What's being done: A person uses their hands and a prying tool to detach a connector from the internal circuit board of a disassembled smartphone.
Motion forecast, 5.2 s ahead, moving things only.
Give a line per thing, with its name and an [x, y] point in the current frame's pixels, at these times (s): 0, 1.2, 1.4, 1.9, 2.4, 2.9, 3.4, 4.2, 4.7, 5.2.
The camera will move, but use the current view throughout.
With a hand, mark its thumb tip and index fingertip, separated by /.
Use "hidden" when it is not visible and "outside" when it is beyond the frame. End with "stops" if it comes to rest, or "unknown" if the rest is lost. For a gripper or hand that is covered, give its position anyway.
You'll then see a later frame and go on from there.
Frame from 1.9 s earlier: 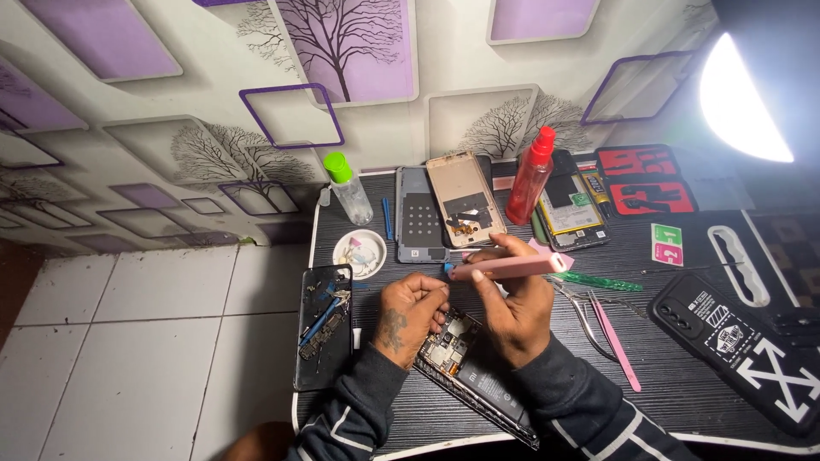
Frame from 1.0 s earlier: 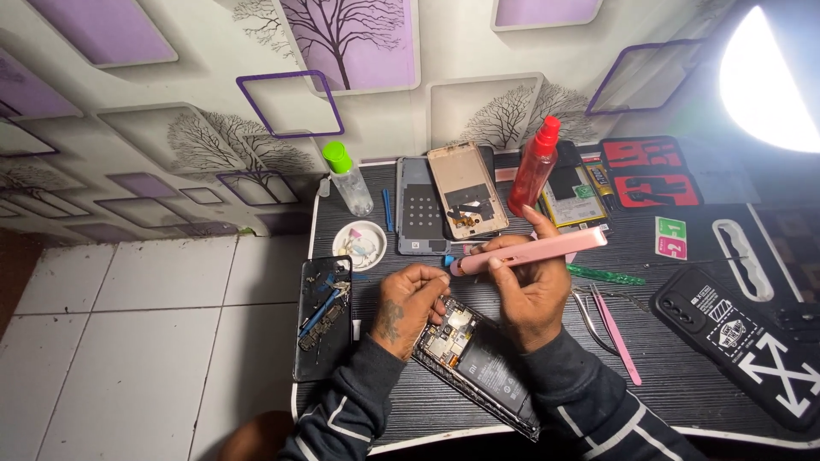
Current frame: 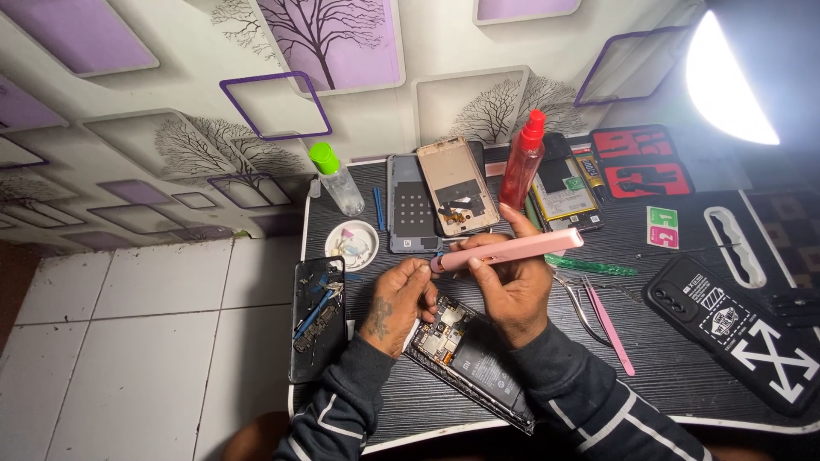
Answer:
pink pen-shaped tool: [509, 251] [481, 267] [480, 269] [459, 314] [471, 275] [521, 233] [504, 242] [487, 268] [494, 278] [494, 278]
green toothbrush: [564, 262] [564, 262] [564, 262] [564, 262] [564, 262] [564, 262] [564, 262] [537, 247] [531, 244] [526, 241]
left hand: [425, 267]/[436, 274] [438, 296]/[437, 291] [449, 302]/[449, 300] [428, 281]/[444, 288] [424, 273]/[425, 263] [443, 359]/[463, 338] [447, 358]/[453, 360] [450, 351]/[459, 343] [451, 350]/[455, 347] [452, 345]/[456, 339]
right hand: [474, 257]/[506, 209] [468, 265]/[448, 240] [465, 277]/[445, 261] [445, 328]/[455, 335] [464, 284]/[443, 277] [519, 242]/[517, 210] [515, 252]/[499, 217] [524, 248]/[516, 227] [531, 246]/[525, 234] [525, 237]/[525, 230]

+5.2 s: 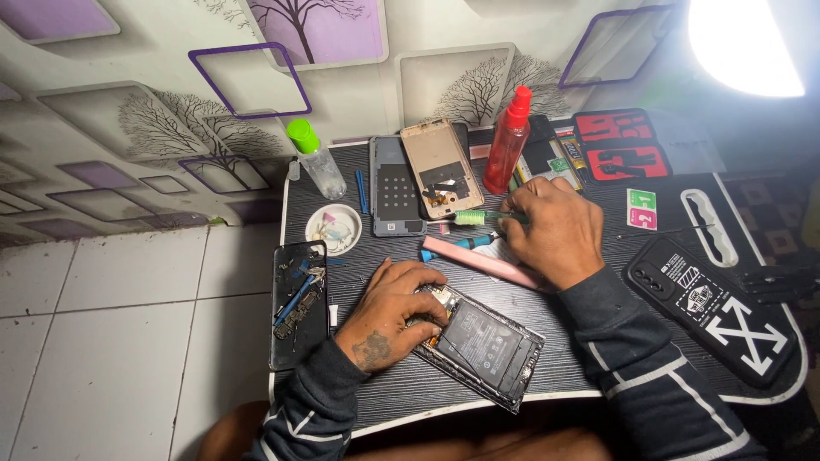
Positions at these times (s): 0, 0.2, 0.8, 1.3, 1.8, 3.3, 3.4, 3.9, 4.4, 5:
green toothbrush: [515, 216] [519, 220] [528, 242] [555, 236] [507, 250] [515, 238] [516, 238] [519, 238] stops
left hand: [437, 330]/[442, 323] [437, 338]/[445, 329] [440, 337]/[442, 338] [435, 335]/[441, 333] [434, 333]/[437, 332] [466, 345]/[464, 347] [462, 343]/[464, 345] [445, 312]/[444, 292] [458, 312]/[465, 288] [466, 306]/[463, 305]
right hand: [511, 220]/[511, 213] [501, 216]/[507, 213] [494, 235]/[500, 233] [507, 234]/[510, 228] [476, 248]/[477, 238] [494, 240]/[483, 218] stops

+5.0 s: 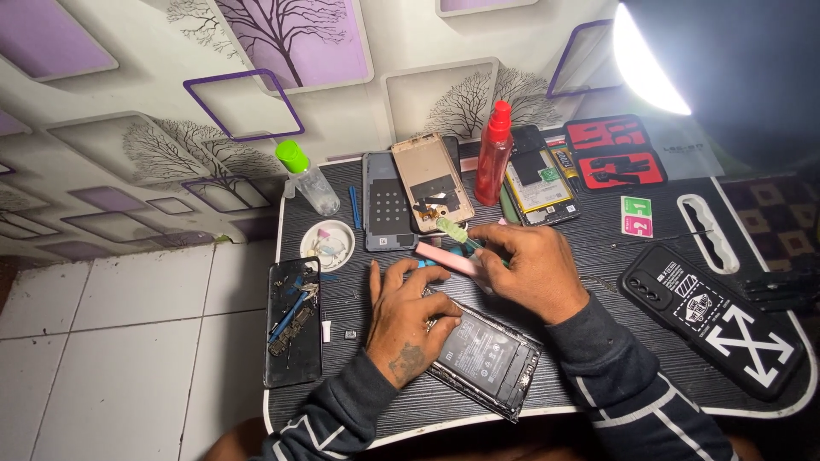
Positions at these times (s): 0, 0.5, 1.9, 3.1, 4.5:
green toothbrush: [495, 254] [495, 254] [490, 268] [493, 264] [499, 271]
left hand: [458, 320]/[455, 320] [454, 319]/[456, 320] [419, 267]/[385, 216] [413, 265]/[364, 212] [416, 269]/[368, 216]
right hand: [485, 255]/[472, 233] [485, 256]/[472, 235] [461, 258]/[451, 244] [468, 252]/[459, 241] [466, 262]/[456, 270]

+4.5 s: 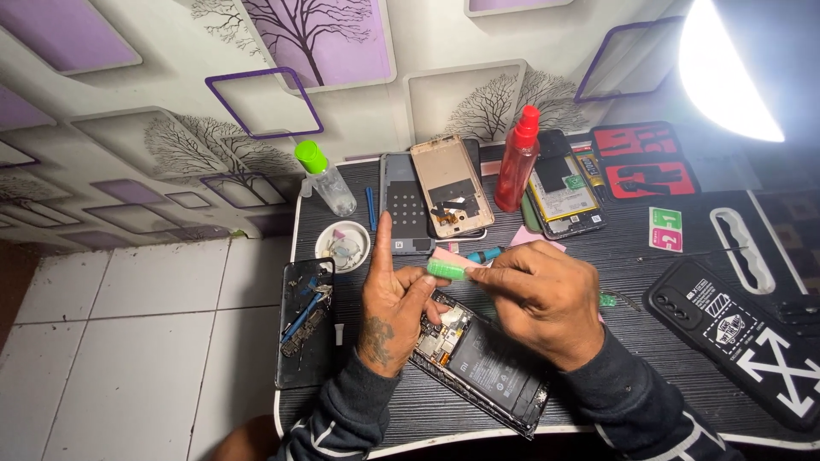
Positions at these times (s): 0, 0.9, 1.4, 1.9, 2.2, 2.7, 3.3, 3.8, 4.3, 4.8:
green toothbrush: [520, 284] [551, 295] [542, 295] [565, 291] [565, 292] [549, 297] [556, 291] [560, 293] [555, 292] [566, 288]
left hand: [432, 276]/[385, 219] [445, 295]/[438, 231] [442, 297]/[440, 234] [440, 298]/[440, 239] [441, 296]/[442, 239] [442, 299]/[445, 241] stops
right hand: [485, 273]/[475, 280] [511, 301]/[502, 299] [504, 304]/[496, 303] [526, 300]/[515, 296] [526, 301]/[512, 296] [508, 306]/[495, 300] [515, 299]/[504, 293] [522, 301]/[509, 296] [514, 299]/[503, 292] [525, 290]/[516, 285]

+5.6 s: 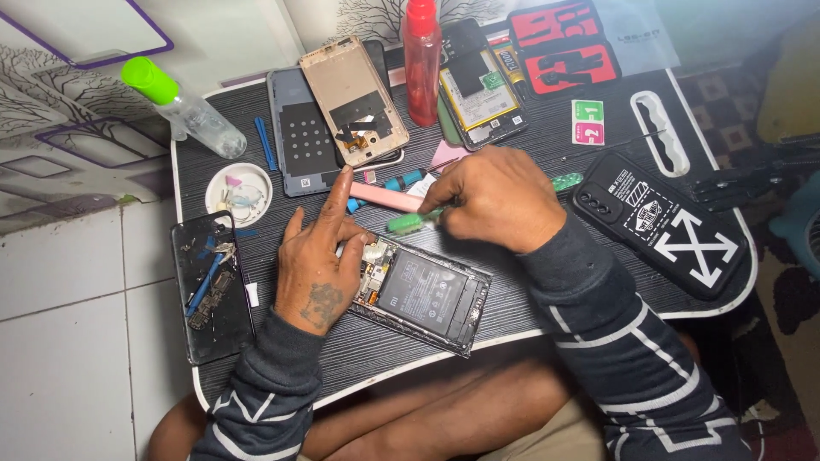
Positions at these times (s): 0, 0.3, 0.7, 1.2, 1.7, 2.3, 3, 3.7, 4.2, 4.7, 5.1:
green toothbrush: [484, 202] [476, 207] [475, 209] [470, 210] [469, 210] [473, 200] [439, 218] [400, 220] [408, 211] [405, 218] [402, 220]
left hand: [357, 239]/[348, 173] [357, 239]/[348, 173] [357, 238]/[349, 172] [359, 238]/[348, 173] [359, 239]/[348, 173] [354, 235]/[340, 169] [335, 219]/[345, 199] [321, 218]/[325, 214] [340, 229]/[336, 234] [355, 230]/[355, 209] [361, 228]/[361, 225]
right hand: [448, 215]/[433, 211] [441, 218]/[425, 213] [439, 223]/[424, 218] [434, 225]/[420, 223] [431, 221]/[417, 218] [433, 200]/[421, 193] [424, 215]/[423, 210] [358, 226]/[365, 216] [356, 240]/[353, 243] [377, 214]/[374, 220] [376, 222]/[379, 226]

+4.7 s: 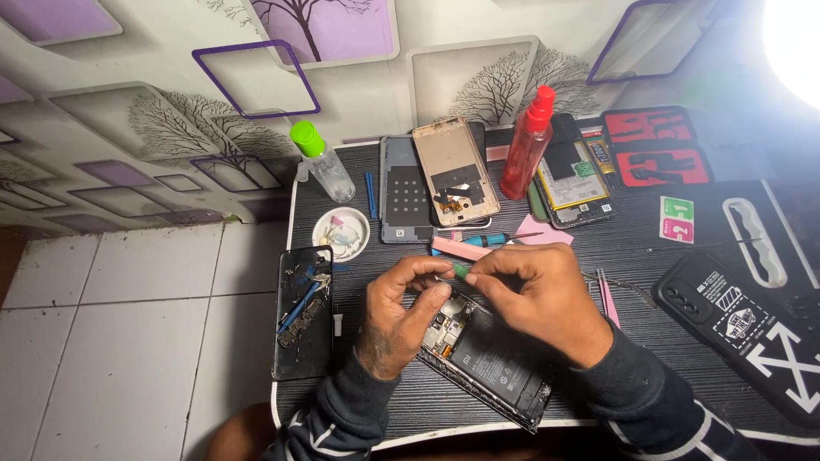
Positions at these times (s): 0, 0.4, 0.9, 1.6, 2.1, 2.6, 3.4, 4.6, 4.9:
green toothbrush: [497, 283] [494, 285] [497, 285] [494, 284] [495, 287] [497, 293] [494, 295] [478, 279] [478, 279]
opened smartphone with exposed board and black battery: [484, 359] [484, 359] [484, 359] [484, 359] [484, 359] [484, 359] [485, 364] [473, 341] [471, 342]
left hand: [451, 286]/[451, 267] [452, 285]/[452, 282] [448, 283]/[452, 284] [452, 280]/[460, 285] [458, 285]/[464, 288] [454, 299]/[461, 292] [455, 303]/[459, 296] [453, 331]/[451, 300] [454, 329]/[449, 300]
right hand: [472, 275]/[467, 280] [470, 283]/[471, 286] [467, 284]/[468, 278] [466, 283]/[466, 287] [476, 280]/[480, 289] [491, 293]/[498, 303] [485, 306]/[491, 311] [481, 299]/[488, 308] [478, 303]/[483, 309]

